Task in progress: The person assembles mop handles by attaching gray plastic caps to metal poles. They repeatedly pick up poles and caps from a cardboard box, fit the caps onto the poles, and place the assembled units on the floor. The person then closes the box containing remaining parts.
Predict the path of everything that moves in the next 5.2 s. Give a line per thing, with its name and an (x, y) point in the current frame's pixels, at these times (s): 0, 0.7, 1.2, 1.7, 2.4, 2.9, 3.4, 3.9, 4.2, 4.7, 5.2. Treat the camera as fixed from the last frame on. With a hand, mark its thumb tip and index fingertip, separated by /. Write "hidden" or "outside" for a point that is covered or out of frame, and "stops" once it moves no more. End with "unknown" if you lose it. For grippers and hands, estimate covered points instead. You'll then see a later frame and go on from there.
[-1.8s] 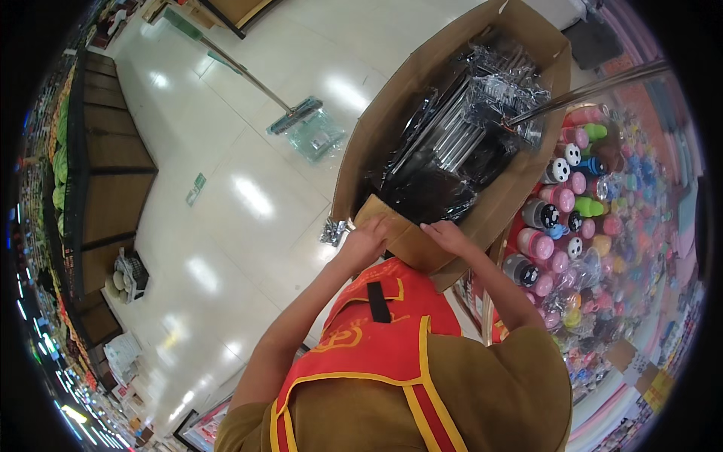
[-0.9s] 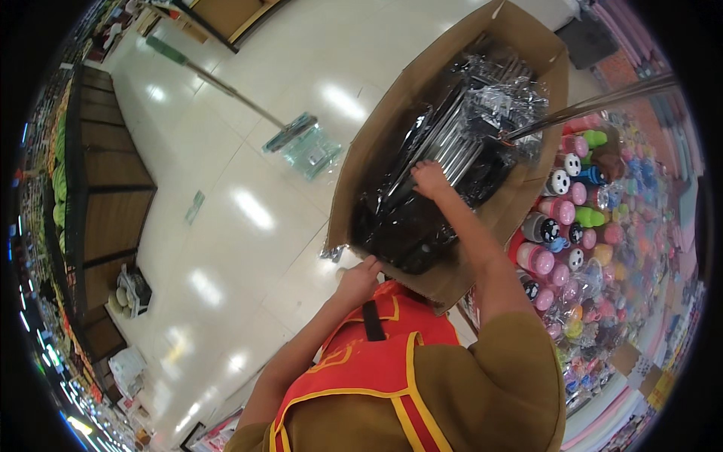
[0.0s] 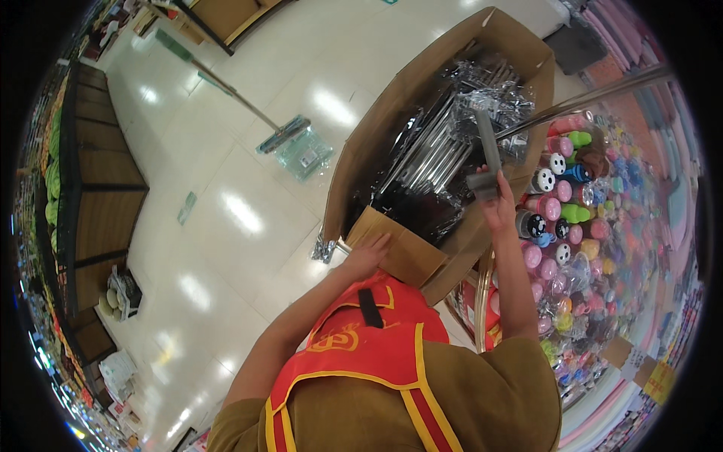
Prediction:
gray plastic handle cap: (487, 158) (371, 216) (311, 242) (273, 262) (189, 320) (203, 398) (215, 397) (228, 392) (239, 389) (255, 385) (293, 399)
metal pole with plastic-wrapped gray dustpan: (542, 116) (542, 116) (556, 108) (619, 176) outside (262, 370) (288, 358) (288, 351) (296, 336) (274, 364) (274, 364)
left hand: (377, 264)/(391, 243) (377, 214)/(388, 211) (319, 246)/(327, 255) (282, 267)/(289, 270) (183, 318)/(193, 313) (197, 401)/(200, 392) (215, 400)/(214, 393) (229, 396)/(229, 387) (236, 392)/(239, 385) (249, 386)/(255, 384) (296, 411)/(294, 402)
right hand: (499, 172)/(490, 165) (406, 233)/(411, 196) (591, 66)/(586, 76) unknown

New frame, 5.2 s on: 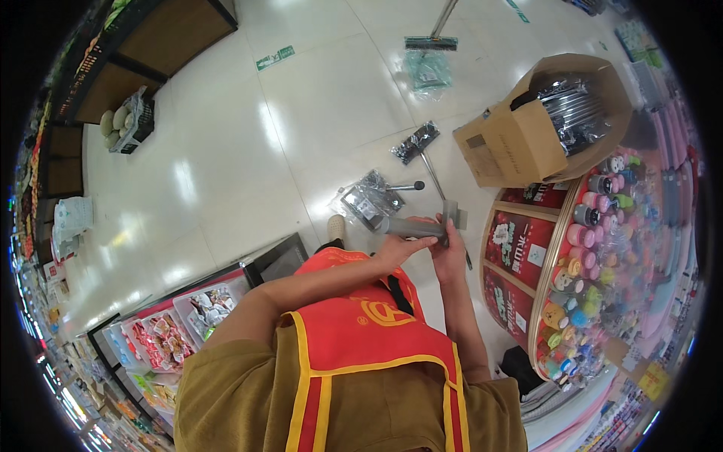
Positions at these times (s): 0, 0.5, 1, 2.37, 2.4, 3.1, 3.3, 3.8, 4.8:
gray plastic handle cap: (425, 227) (460, 207) (433, 189) (424, 206) (425, 204) (437, 180) (419, 188) (428, 176) (438, 192)
left hand: (433, 239)/(432, 227) (393, 216)/(393, 198) (425, 200)/(426, 187) (423, 198)/(423, 192) (423, 196)/(422, 191) (424, 201)/(426, 194) (420, 195)/(421, 187) (422, 201)/(425, 195) (415, 200)/(417, 187)
right hand: (453, 220)/(439, 213) (454, 215)/(465, 203) (441, 196)/(441, 182) (429, 213)/(413, 204) (431, 214)/(416, 206) (441, 168)/(447, 155) (396, 219)/(400, 211) (439, 170)/(438, 161) (455, 186)/(438, 174)

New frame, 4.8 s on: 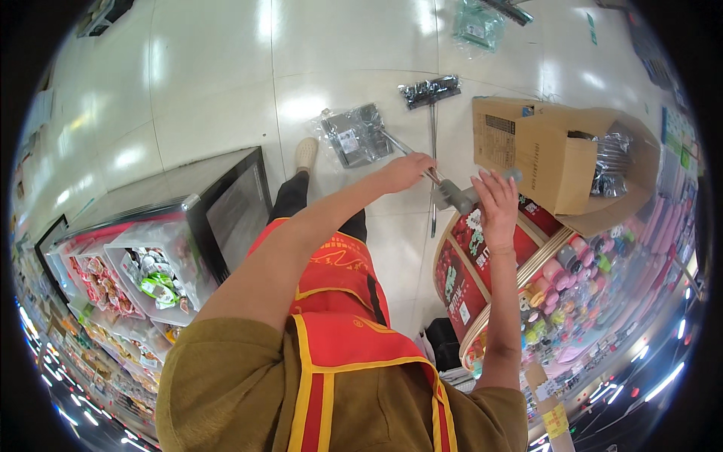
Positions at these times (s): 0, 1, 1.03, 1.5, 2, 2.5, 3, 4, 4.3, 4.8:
gray plastic handle cap: (465, 197) (434, 174) (427, 188) (438, 212) (479, 202) (430, 204) (442, 192) hidden hidden hidden
metal pole with plastic-wrapped gray dustpan: (396, 144) (399, 144) (399, 143) (403, 149) (405, 150) (402, 146) (412, 143) (559, 297) (543, 341) (506, 431)
left hand: (424, 178)/(433, 165) (445, 171)/(446, 173) (444, 172)/(446, 174) (441, 178)/(441, 180) (440, 172)/(441, 171) (442, 174)/(444, 178) (417, 173)/(415, 154) (615, 284)/(591, 265) (631, 340)/(588, 324) (605, 420)/(554, 391)
right hand: (486, 198)/(476, 178) (426, 182)/(437, 174) (426, 191)/(434, 182) (417, 222)/(414, 213) (467, 228)/(474, 217) (433, 212)/(435, 193) (452, 206)/(464, 183) unknown

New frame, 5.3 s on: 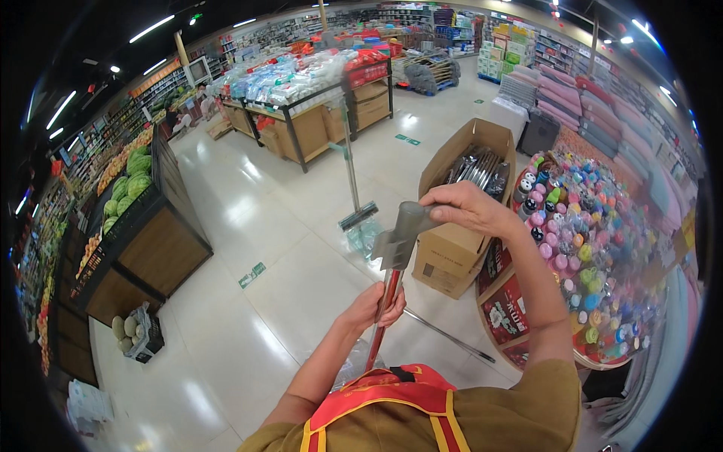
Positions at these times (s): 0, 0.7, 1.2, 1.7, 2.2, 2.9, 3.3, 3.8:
gray plastic handle cap: (412, 224) (404, 199) (416, 202) (422, 220) (401, 202) (422, 217) (399, 213) (390, 183)
metal pole with plastic-wrapped gray dustpan: (380, 328) (371, 313) (358, 324) (359, 331) (359, 325) (354, 317) (353, 322) (354, 291)
left hand: (377, 280)/(397, 311) (363, 251)/(383, 283) (401, 262)/(396, 286) (415, 299)/(392, 301) (405, 280)/(385, 289) (402, 281)/(383, 286) (395, 281)/(380, 288) (404, 258)/(395, 266)
right hand: (429, 217)/(422, 209) (441, 201)/(432, 190) (410, 205)/(423, 189) (411, 243)/(424, 213) (408, 201)/(407, 175) (435, 223)/(415, 221) (441, 224)/(429, 215) (411, 211)/(382, 199)

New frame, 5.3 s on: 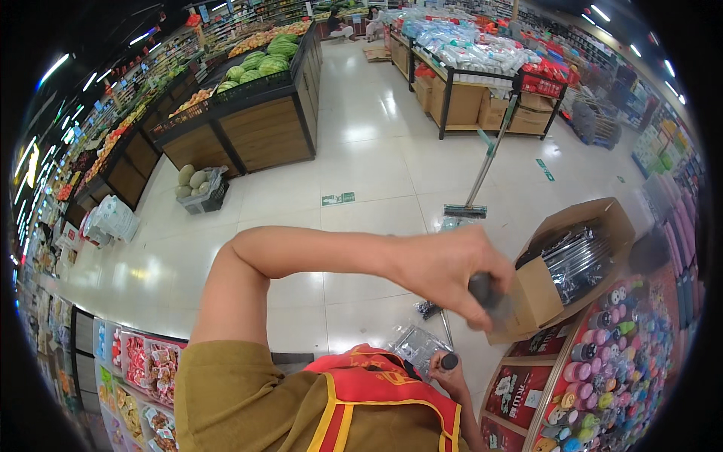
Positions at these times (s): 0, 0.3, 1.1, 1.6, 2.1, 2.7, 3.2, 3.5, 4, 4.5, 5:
gray plastic handle cap: (488, 294) (489, 292) (425, 262) (421, 253) (420, 289) (361, 327) (361, 303) (366, 308) (417, 312) (401, 305) (416, 332)
metal pole with plastic-wrapped gray dustpan: (437, 360) (450, 357) (439, 349) (437, 346) (433, 346) (421, 384) (422, 364) (421, 367) (423, 376) (426, 377) (433, 390)
left hand: (486, 324)/(492, 295) (491, 315)/(501, 281) (456, 272)/(442, 255) (435, 268)/(422, 246) (427, 315)/(422, 281) (375, 386)/(368, 349) (402, 302)/(375, 289) (394, 276)/(398, 267) (390, 329)/(420, 294) (432, 296)/(444, 273) (419, 355)/(377, 343)
right hand: (428, 372)/(431, 369) (456, 345)/(451, 348) (452, 329)/(435, 332) (436, 330)/(427, 338) (427, 332)/(419, 337) (392, 383)/(393, 377) (384, 336)/(392, 334) (393, 337)/(395, 343) (396, 347)/(397, 351) (406, 346)/(408, 353) (413, 334)/(415, 342)

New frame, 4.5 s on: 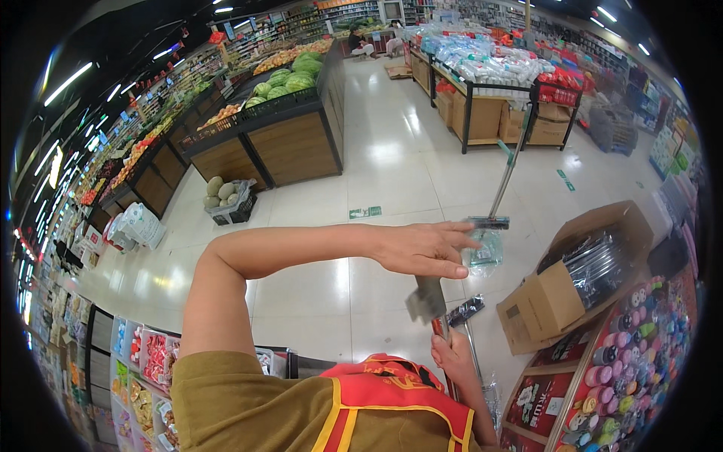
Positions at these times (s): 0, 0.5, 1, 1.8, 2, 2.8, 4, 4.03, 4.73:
gray plastic handle cap: (428, 288) (443, 303) (432, 286) (482, 259) (458, 249) (444, 293) (446, 262) (445, 264) (440, 270)
metal pole with plastic-wrapped gray dustpan: (451, 367) (457, 381) (466, 367) (468, 360) (462, 364) (474, 367) (480, 350) stops
left hand: (456, 276)/(467, 260) (446, 320)/(407, 319) (456, 271)/(444, 312) (472, 282)/(452, 253) (470, 262)/(437, 253) (450, 316)/(443, 298) (472, 239)/(471, 256) (469, 239)/(468, 257) (464, 244)/(457, 261)
right hand: (432, 336)/(434, 345) (438, 325)/(440, 335) (451, 335)/(451, 337) (440, 319)/(445, 325) (435, 320)/(440, 326) (438, 358)/(439, 358) (454, 330)/(457, 335) (454, 329)/(457, 334) (461, 327)/(463, 332)

